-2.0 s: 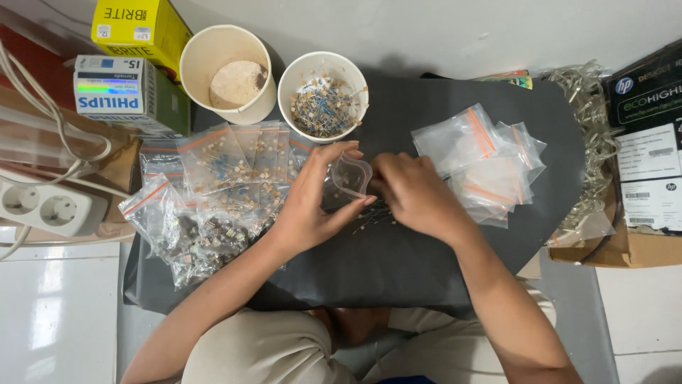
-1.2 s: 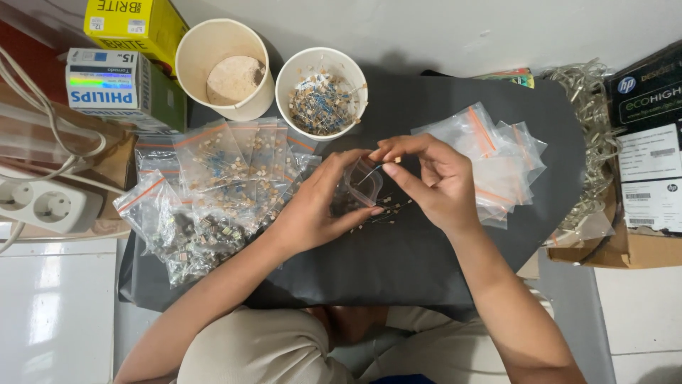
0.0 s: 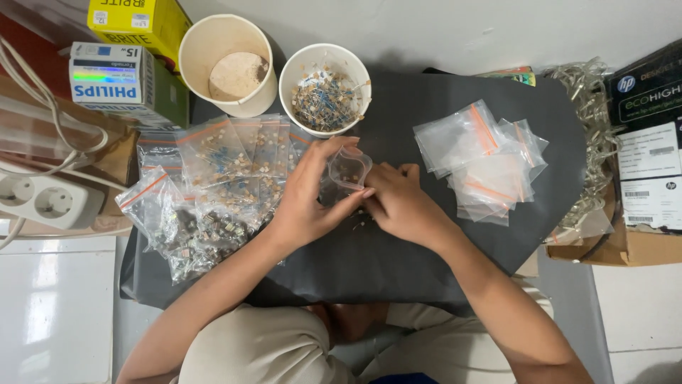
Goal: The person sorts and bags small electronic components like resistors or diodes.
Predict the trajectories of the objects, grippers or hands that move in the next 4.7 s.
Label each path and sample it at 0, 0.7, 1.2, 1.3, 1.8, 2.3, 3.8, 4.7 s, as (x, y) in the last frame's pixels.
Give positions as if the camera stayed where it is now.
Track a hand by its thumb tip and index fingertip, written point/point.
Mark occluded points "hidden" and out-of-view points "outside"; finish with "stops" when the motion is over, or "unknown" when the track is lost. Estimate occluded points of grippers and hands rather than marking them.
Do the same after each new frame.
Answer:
small clear zip bag with orange seal: (345, 174) (361, 180) (357, 179) (350, 175) (344, 174) (351, 176) (359, 182) (347, 187)
small tan component with wire leads: hidden hidden hidden hidden hidden (396, 179) (378, 178) hidden
left hand: (367, 189)/(355, 138) (381, 206)/(371, 146) (379, 205)/(369, 145) (369, 190)/(361, 145) (372, 191)/(351, 133) (374, 196)/(359, 138) (379, 208)/(371, 147) (347, 207)/(348, 128)
right hand: (365, 197)/(357, 187) (433, 138)/(433, 132) (404, 153)/(386, 139) (382, 163)/(373, 147) (364, 204)/(361, 194) (394, 163)/(393, 154) (384, 176)/(375, 170) (362, 194)/(358, 181)

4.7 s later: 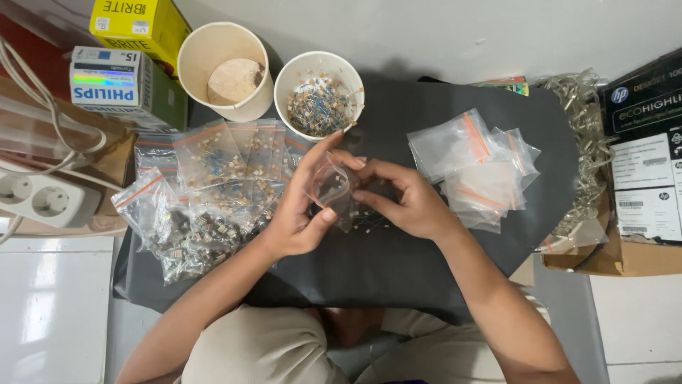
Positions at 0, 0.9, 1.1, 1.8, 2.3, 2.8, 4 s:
small clear zip bag with orange seal: (334, 190) (340, 188) (346, 189) (346, 184) (348, 189) (322, 178) (350, 195)
small tan component with wire leads: hidden hidden hidden (381, 161) (357, 182) hidden hidden
left hand: (332, 209)/(335, 132) (355, 208)/(341, 127) (363, 215)/(355, 134) (361, 207)/(354, 148) (365, 214)/(357, 151) (331, 193)/(315, 122) (365, 225)/(357, 163)
right hand: (352, 197)/(347, 185) (365, 208)/(361, 196) (365, 212)/(363, 202) (395, 159)/(392, 149) (364, 180)/(356, 172) (375, 208)/(385, 197) (395, 172)/(402, 153)

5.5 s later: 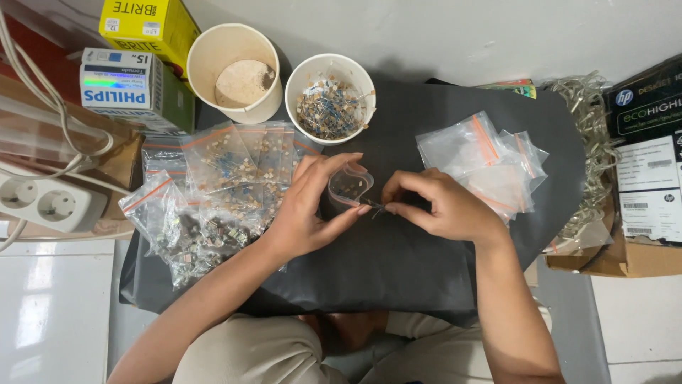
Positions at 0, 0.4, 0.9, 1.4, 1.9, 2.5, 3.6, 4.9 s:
small clear zip bag with orange seal: (347, 189) (349, 190) (349, 190) (353, 189) (355, 191) (361, 199) (345, 193) (361, 192)
small bunch of blue and tan wired components: (378, 207) (384, 206) (387, 201) (397, 185) (382, 184) hidden hidden hidden
left hand: (368, 205)/(360, 151) (369, 208)/(360, 154) (368, 208)/(360, 153) (369, 210)/(359, 151) (370, 215)/(361, 156) (377, 224)/(370, 165) (368, 216)/(354, 158) (376, 219)/(368, 155)
right hand: (388, 210)/(383, 207) (392, 203)/(386, 203) (393, 197)/(388, 190) (420, 176)/(417, 170) (405, 174)/(400, 172) (373, 192)/(368, 192) (387, 214)/(384, 205) (396, 184)/(381, 172)

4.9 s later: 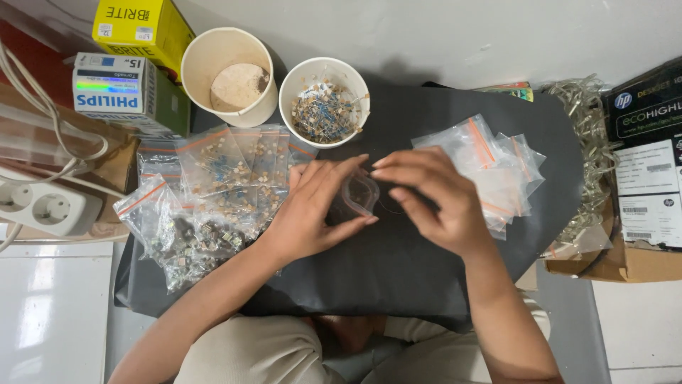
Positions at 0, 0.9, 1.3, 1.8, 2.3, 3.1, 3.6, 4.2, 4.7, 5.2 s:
small clear zip bag with orange seal: (357, 195) (354, 196) (353, 202) (356, 192) (394, 178) (379, 178) (384, 201) (387, 203) stops
left hand: (373, 222)/(364, 158) (369, 216)/(359, 158) (372, 224)/(365, 163) (378, 212)/(358, 161) (392, 200)/(391, 173) (386, 195)/(381, 178) (387, 196)/(387, 189) (379, 188)/(380, 190) (382, 189)/(382, 195) (384, 192)/(386, 195)
right hand: (391, 187)/(376, 176) (405, 196)/(398, 188) (369, 206)/(362, 201) (387, 209)/(388, 180) (429, 153)/(422, 153) (391, 183)/(391, 184) (404, 177)/(394, 190) (403, 175)/(394, 197) (392, 188)/(388, 193) (396, 192)/(389, 196)

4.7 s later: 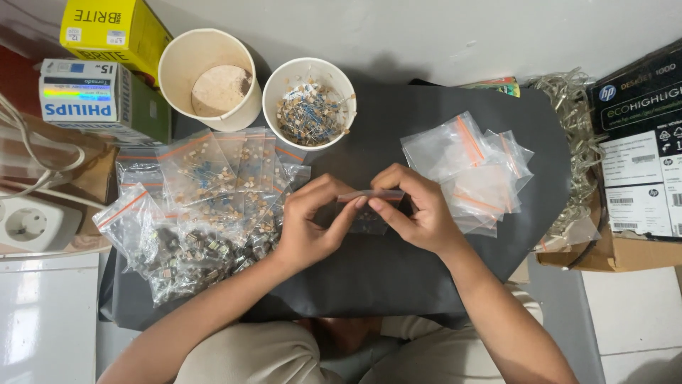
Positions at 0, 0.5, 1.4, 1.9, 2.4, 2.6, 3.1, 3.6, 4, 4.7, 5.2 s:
small clear zip bag with orange seal: (370, 210) (371, 212) (371, 202) (362, 200) (366, 178) (361, 176) (364, 182) (351, 193) (352, 200) (227, 200) (177, 200)
left hand: (363, 197)/(363, 204) (365, 200)/(367, 203) (355, 197)/(357, 193) (336, 176)/(344, 167) (363, 198)/(359, 189) (361, 195)/(359, 184) (362, 197)/(359, 188) (363, 191)/(362, 181) (365, 197)/(363, 183) (228, 175)/(213, 178) (165, 166)/(150, 139)
right hand: (373, 196)/(370, 200) (378, 200)/(370, 204) (398, 187)/(397, 191) (382, 196)/(372, 168) (377, 192)/(374, 192) (373, 193)/(371, 186) (375, 193)/(375, 195) (363, 210)/(354, 192) (360, 211)/(355, 213) (274, 240)/(270, 235) (196, 225)/(185, 176)

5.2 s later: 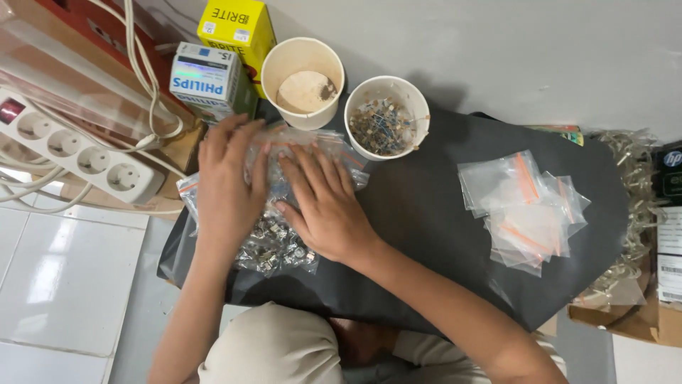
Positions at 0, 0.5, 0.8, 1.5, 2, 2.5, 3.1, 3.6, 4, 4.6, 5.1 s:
tangled clump of blue and tan components: (383, 127) (383, 127) (383, 127) (368, 124) (391, 109) (396, 101) (405, 90) (422, 85) (436, 85) (423, 148) (406, 181)
left hand: (265, 146)/(260, 121) (283, 175)/(285, 146) (288, 172)/(284, 144) (350, 155)/(359, 146) (335, 155)/(365, 143) (381, 154)/(356, 131) (402, 134)/(374, 60) (377, 140)/(367, 71) (374, 133)/(367, 71) (372, 122)/(376, 85) (391, 130)/(378, 84)
right hand: (277, 203)/(280, 158) (280, 209)/(284, 163) (297, 202)/(286, 161) (390, 128)/(373, 109) (406, 112)/(406, 94) (405, 91)/(404, 68) (424, 81)/(418, 53) (444, 75)/(444, 45) (466, 75)/(465, 42) (460, 157)/(433, 119) (391, 169)/(393, 136)

